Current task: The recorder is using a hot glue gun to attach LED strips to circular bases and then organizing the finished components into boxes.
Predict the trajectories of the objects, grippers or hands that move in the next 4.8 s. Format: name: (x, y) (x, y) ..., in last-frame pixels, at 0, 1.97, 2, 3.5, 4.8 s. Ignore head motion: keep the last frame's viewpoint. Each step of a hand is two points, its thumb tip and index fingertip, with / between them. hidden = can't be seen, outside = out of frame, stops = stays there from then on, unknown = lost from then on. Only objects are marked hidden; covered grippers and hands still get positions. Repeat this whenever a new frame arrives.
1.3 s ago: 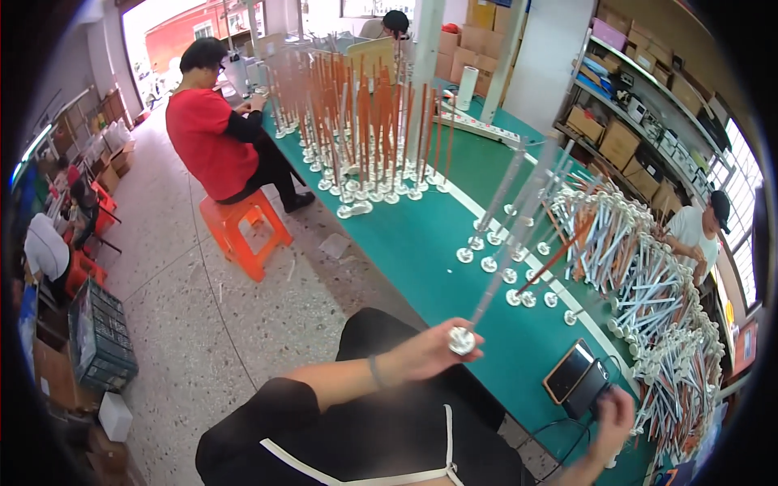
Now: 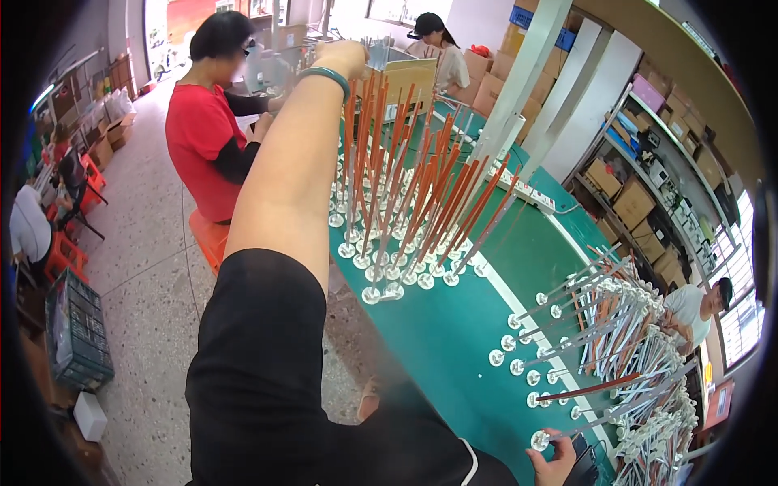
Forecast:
LED strip with round white base: (596, 423) (562, 422) (563, 421) (569, 458) (578, 472)
left hand: (359, 73)/(364, 60) (382, 65)/(396, 65) (382, 66)/(395, 66) (451, 351)/(486, 326) (509, 282)/(508, 254)
right hand: (529, 451)/(546, 440) (505, 455)/(524, 443) (505, 456)/(523, 443) (503, 475)/(524, 458) (517, 483)/(536, 468)

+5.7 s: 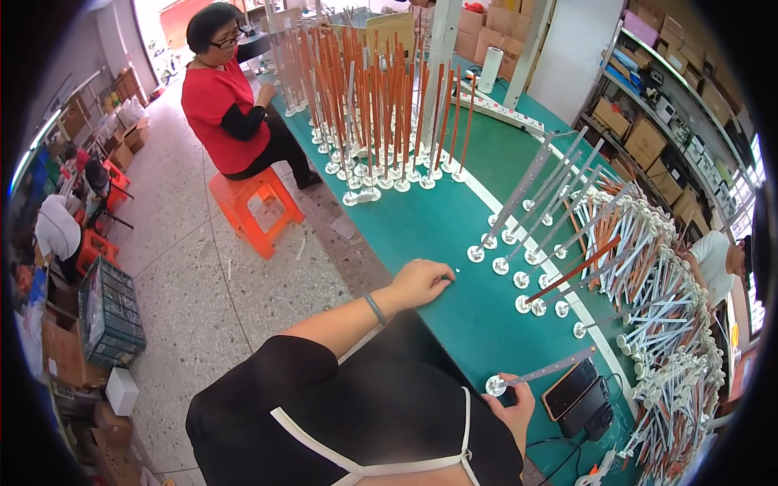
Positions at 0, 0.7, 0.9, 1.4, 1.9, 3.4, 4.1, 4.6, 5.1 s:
left hand: (447, 282)/(450, 278) (430, 212)/(434, 203) (420, 198)/(422, 190) (427, 239)/(429, 233) (417, 197)/(416, 179) (432, 242)/(433, 237) outside (382, 16)/(376, 14) (364, 15)/(373, 11)

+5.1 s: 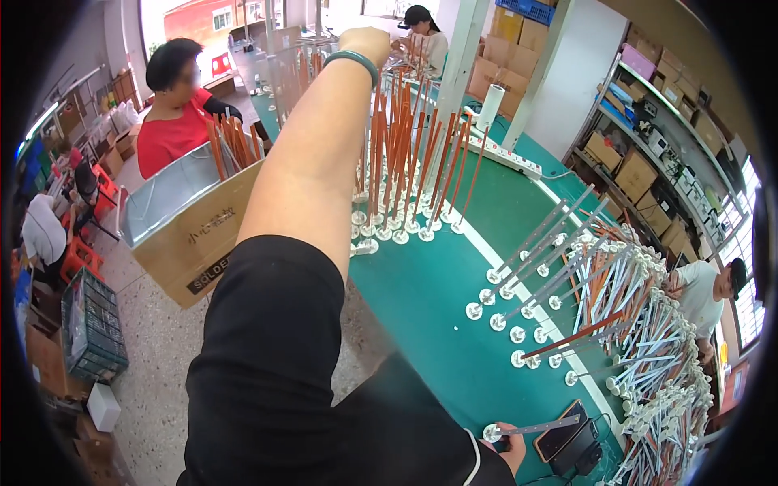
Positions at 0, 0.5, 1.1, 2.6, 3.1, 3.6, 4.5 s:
LED strip with round white base: (532, 428) (555, 427) (548, 423) (516, 421) (522, 420) (542, 418) (499, 403)
foil-lined cardboard box: (192, 225) (192, 225) (217, 235) (256, 310) (256, 317) (247, 291) (231, 276)
left hand: (374, 48)/(383, 44) (270, 147)/(260, 129) (218, 260)/(221, 253) (264, 344)/(261, 335) (261, 343)/(261, 339) (247, 320)/(247, 311) (233, 303)/(231, 289)

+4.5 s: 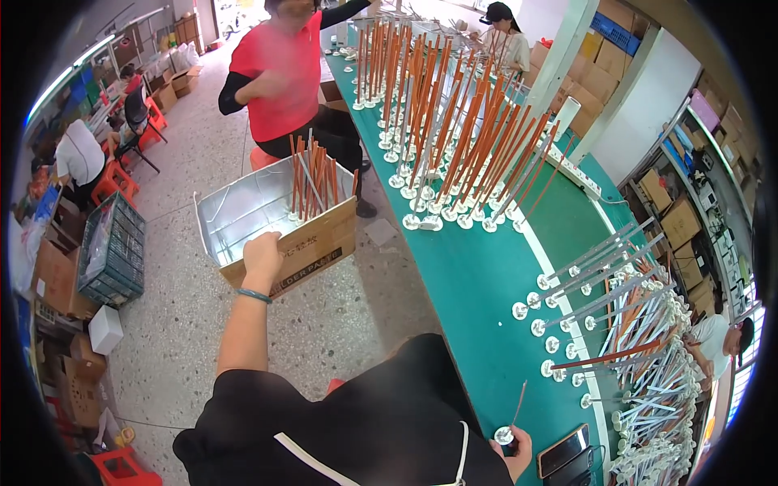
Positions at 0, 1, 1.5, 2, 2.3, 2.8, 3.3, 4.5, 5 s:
LED strip with round white base: (515, 411) (512, 403) (507, 397) (511, 414) (498, 410) (503, 408) (498, 451) outside (591, 459)
foil-lined cardboard box: (280, 225) (267, 206) (354, 272) stops
bundle of translucent glue sticks: hidden (345, 114) (345, 114) (223, 147) (301, 237) (489, 246) (532, 262) (622, 408) (600, 420)
left hand: (277, 252)/(278, 237) (263, 225)/(264, 214) (365, 158)/(335, 131) (190, 184)/(187, 168) (270, 248)/(275, 238) (468, 298)/(472, 283) (493, 263)/(489, 250) (590, 419)/(600, 402) (537, 456)/(560, 446)
right hand: (490, 446)/(512, 431) (494, 445)/(514, 431) (495, 443)/(516, 429) (499, 448)/(520, 432) (494, 447)/(515, 433) (493, 448)/(514, 437) (488, 469)/(511, 461) outside/(512, 483) (521, 457)/(543, 450)

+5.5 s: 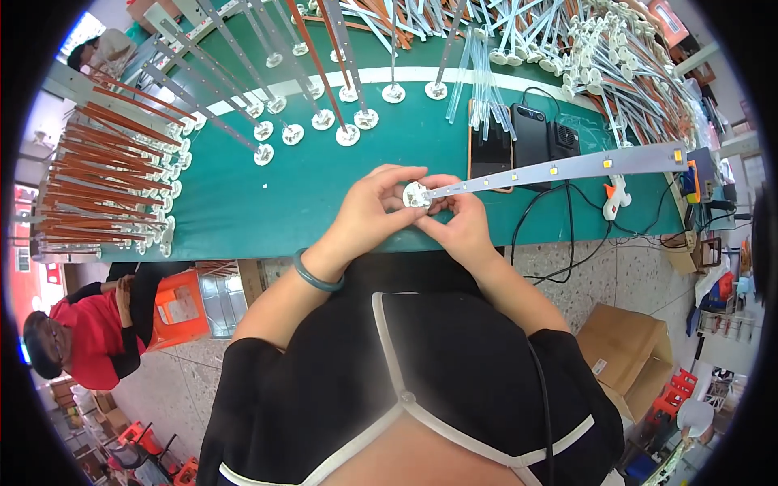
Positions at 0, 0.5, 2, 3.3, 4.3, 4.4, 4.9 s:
LED strip with round white base: (535, 174) (303, 142) (416, 97) (258, 211) (492, 158) (495, 157) (516, 166)
white hot glue gun: (616, 194) (616, 194) (473, 197) (439, 189) stops
left hand: (421, 211)/(427, 172) (396, 204)/(402, 174) (384, 200)/(389, 171) (348, 244)/(350, 209) (426, 248)/(438, 220) (430, 245)/(441, 218) (437, 247)/(449, 221)
right hand: (413, 217)/(423, 183) (533, 199)/(542, 180) (475, 236)/(470, 210) (466, 208)/(478, 188) (512, 158)/(512, 163) (515, 158)/(513, 163) (492, 166)/(499, 162)

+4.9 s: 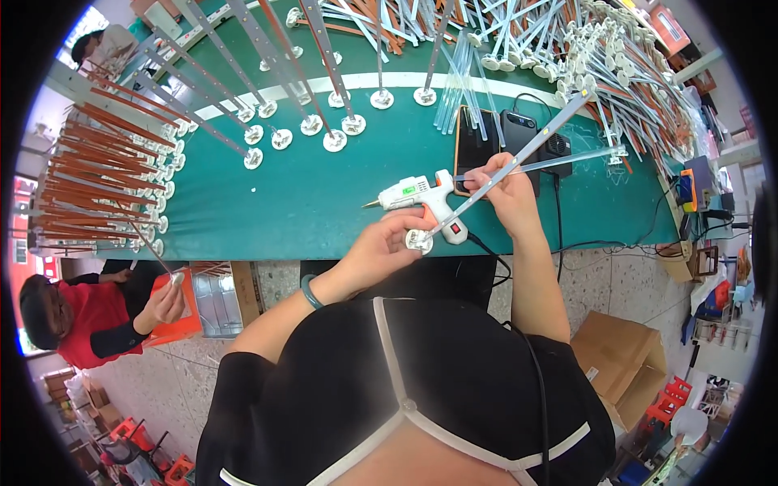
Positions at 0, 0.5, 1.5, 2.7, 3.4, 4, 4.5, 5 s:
LED strip with round white base: (501, 174) (433, 171) (480, 155) (500, 170) (391, 124) (367, 104) (447, 86) (386, 97)
white hot glue gun: (423, 198) (410, 201) (387, 185) (395, 186) (458, 166) (446, 216) stops
single translucent glue stick: (541, 164) (540, 174) (527, 197) (533, 198) (547, 231) (560, 252) stops
left hand: (419, 254)/(432, 229) (413, 258)/(425, 226) (410, 241)/(419, 214) (408, 243)/(420, 220) (381, 228)/(389, 196) (354, 210)/(365, 178) (362, 212)/(370, 179) (365, 214)/(369, 179)
right hand: (478, 173)/(485, 169) (475, 182)/(485, 179) (461, 181)/(466, 183) (449, 187)/(455, 176) (466, 172)/(439, 163) (445, 246)/(433, 210) stops

